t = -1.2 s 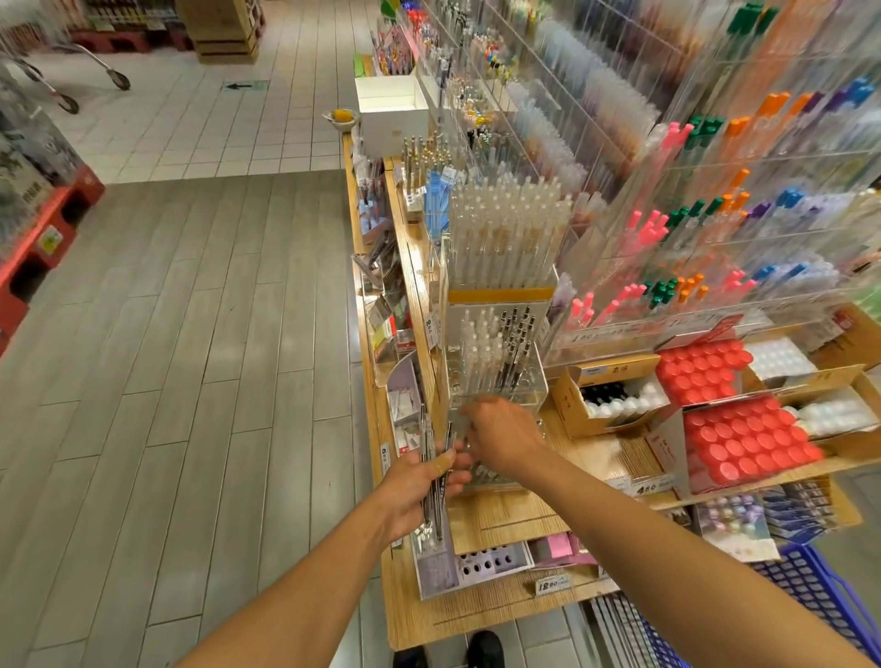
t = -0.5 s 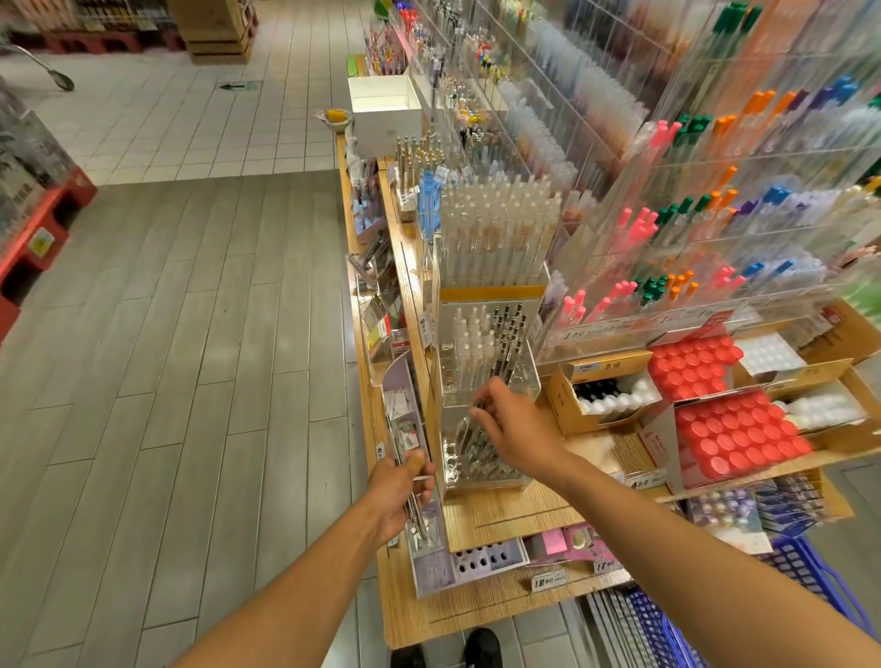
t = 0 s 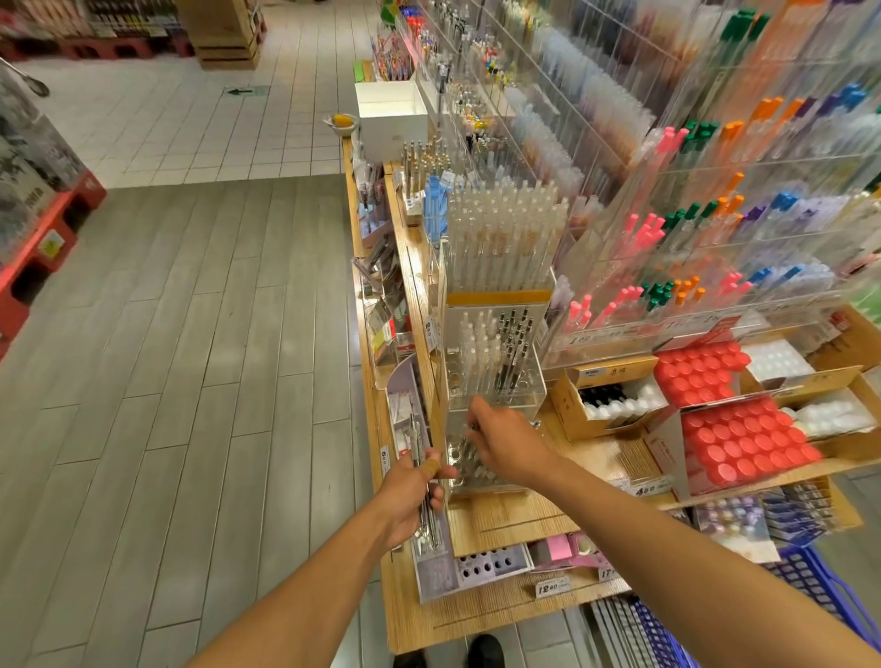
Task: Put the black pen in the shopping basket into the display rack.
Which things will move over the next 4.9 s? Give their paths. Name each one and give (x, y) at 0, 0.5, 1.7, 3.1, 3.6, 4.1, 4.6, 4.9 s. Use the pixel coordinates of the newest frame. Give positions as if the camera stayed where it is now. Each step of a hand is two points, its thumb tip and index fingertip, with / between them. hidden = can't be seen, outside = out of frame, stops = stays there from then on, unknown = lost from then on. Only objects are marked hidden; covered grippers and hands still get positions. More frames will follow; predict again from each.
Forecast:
bunch of black pens: (421, 482) (439, 486) (416, 474) (455, 457) (460, 456) hidden hidden hidden
left hand: (440, 455)/(441, 455) (465, 461)/(472, 463) (425, 448)/(438, 456) (460, 462)/(468, 454) (461, 467)/(469, 462) (460, 466)/(459, 472) (451, 475)/(459, 479) (450, 475)/(456, 464)
right hand: (471, 428)/(473, 425) (453, 438)/(442, 425) (476, 420)/(494, 427) (478, 447)/(480, 440) (497, 449)/(492, 442) (521, 450)/(521, 436) (529, 416)/(545, 396) (539, 396)/(544, 380)

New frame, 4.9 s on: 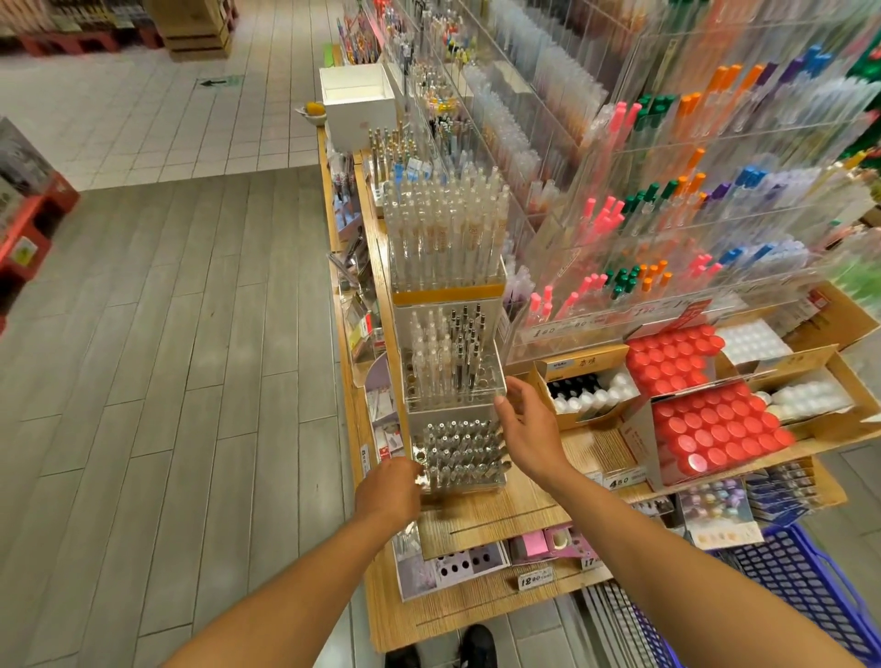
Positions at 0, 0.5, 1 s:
left hand: (413, 479)/(421, 466) (402, 381)/(409, 385) (406, 393)/(402, 388)

